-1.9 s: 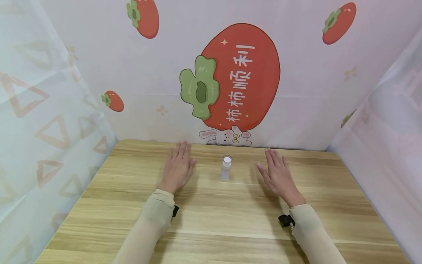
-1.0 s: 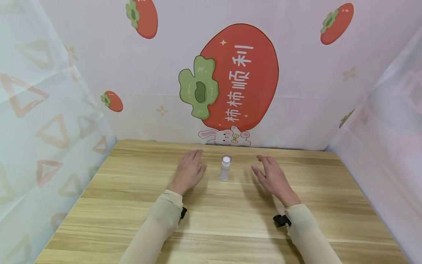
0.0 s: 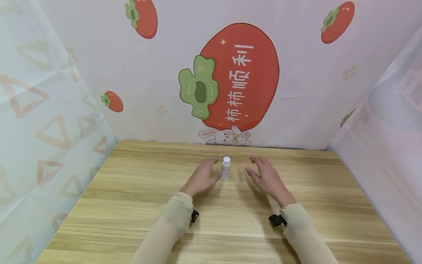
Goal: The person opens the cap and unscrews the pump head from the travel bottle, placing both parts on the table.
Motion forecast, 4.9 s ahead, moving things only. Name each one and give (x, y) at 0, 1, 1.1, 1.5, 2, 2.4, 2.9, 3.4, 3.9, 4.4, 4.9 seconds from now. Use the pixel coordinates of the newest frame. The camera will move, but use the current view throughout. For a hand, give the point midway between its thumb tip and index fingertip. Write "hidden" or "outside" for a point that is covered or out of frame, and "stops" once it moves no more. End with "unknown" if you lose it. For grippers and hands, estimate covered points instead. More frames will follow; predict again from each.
clear travel bottle body: (225, 175) (225, 175) (225, 175) (225, 173) (224, 171) (222, 170) (217, 168) (216, 169) (217, 171) (218, 173) (220, 175)
clear plastic cap: (227, 161) (226, 161) (227, 160) (227, 160) (229, 158) (232, 157) (233, 161) (232, 164) (233, 167) (235, 172) (236, 173)
white pump head: (226, 164) (226, 164) (226, 163) (226, 164) (228, 162) (229, 161) (228, 163) (228, 165) (228, 168) (230, 172) (232, 173)
left hand: (217, 167) (224, 168) (224, 169) (225, 169) (226, 166) (225, 166) (221, 168) (218, 169) (218, 171) (219, 174) (221, 177)

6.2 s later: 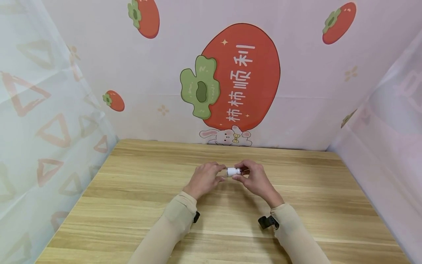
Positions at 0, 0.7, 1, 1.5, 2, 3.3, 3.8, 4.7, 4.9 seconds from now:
clear travel bottle body: (222, 173) (222, 174) (222, 174) (222, 174) (218, 173) (205, 174) stops
clear plastic cap: (238, 172) (239, 172) (240, 173) (239, 173) (240, 169) (234, 167) (231, 170) stops
white pump head: (233, 172) (234, 173) (234, 173) (233, 173) (230, 171) (215, 169) stops
left hand: (223, 174) (223, 176) (224, 177) (223, 177) (220, 176) (206, 175) stops
right hand: (231, 173) (232, 174) (232, 174) (231, 174) (233, 171) (228, 168) (225, 169) stops

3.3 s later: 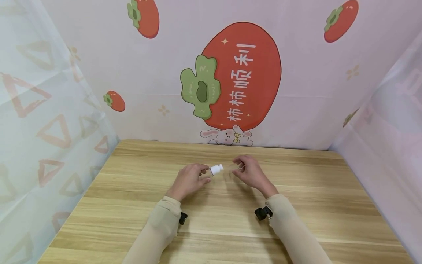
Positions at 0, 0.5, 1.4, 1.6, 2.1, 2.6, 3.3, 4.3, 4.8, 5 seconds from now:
clear travel bottle body: (206, 174) (206, 174) (206, 173) (206, 173) (207, 174) (207, 173) (213, 175) (223, 177) (226, 175) (226, 175)
white pump head: (216, 169) (216, 169) (217, 169) (217, 169) (217, 169) (217, 170) (225, 171) (235, 175) stops
left hand: (207, 175) (206, 175) (207, 175) (207, 175) (208, 176) (208, 176) (215, 177) (224, 179) (227, 177) (228, 177)
right hand: (229, 168) (226, 169) (223, 170) (223, 170) (223, 170) (223, 170) (230, 169) (233, 176) stops

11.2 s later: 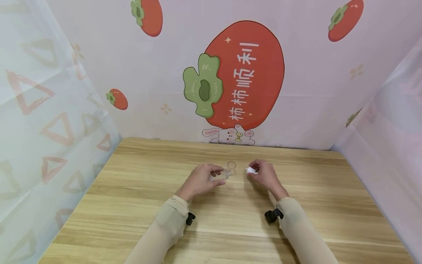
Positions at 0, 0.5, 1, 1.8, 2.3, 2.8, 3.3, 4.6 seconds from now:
clear travel bottle body: (220, 175) (219, 175) (219, 175) (219, 175) (218, 174) (216, 172) (212, 166) (206, 166)
left hand: (222, 177) (221, 177) (221, 177) (221, 177) (219, 175) (218, 173) (214, 166) (205, 163)

